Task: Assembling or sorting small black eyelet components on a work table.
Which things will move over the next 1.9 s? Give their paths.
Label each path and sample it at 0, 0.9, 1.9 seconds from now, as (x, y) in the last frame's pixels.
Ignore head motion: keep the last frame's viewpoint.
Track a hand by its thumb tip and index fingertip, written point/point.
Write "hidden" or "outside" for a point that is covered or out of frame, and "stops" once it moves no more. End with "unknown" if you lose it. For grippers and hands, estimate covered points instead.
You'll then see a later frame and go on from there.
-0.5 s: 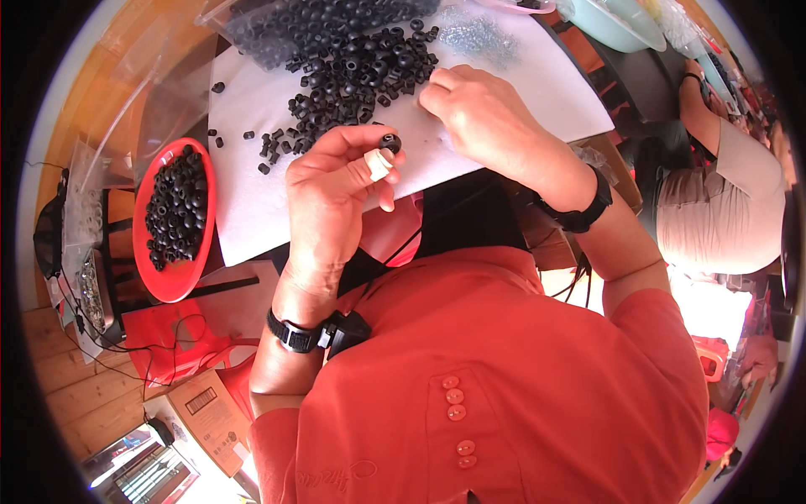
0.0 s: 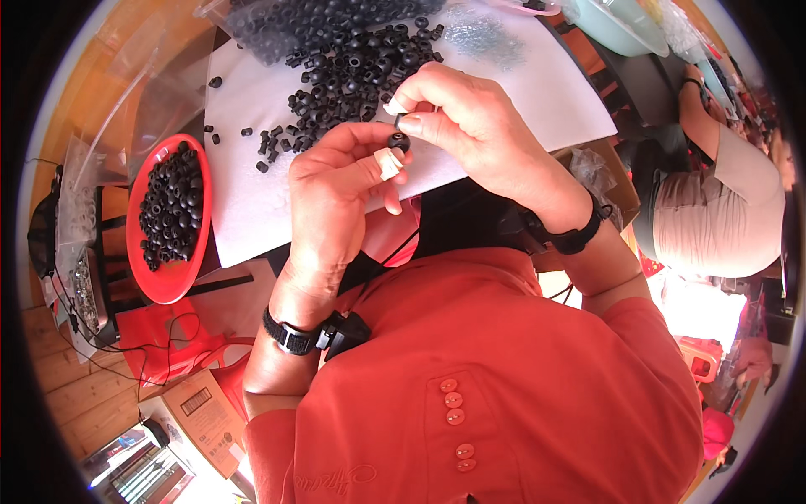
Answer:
round black plastic shell: (399, 142) (389, 138) (379, 135)
left hand: (395, 149)/(396, 134) (381, 143)/(384, 128) (365, 132)/(378, 125)
right hand: (408, 118)/(409, 109) (413, 131)/(407, 123) (398, 148)/(397, 128)

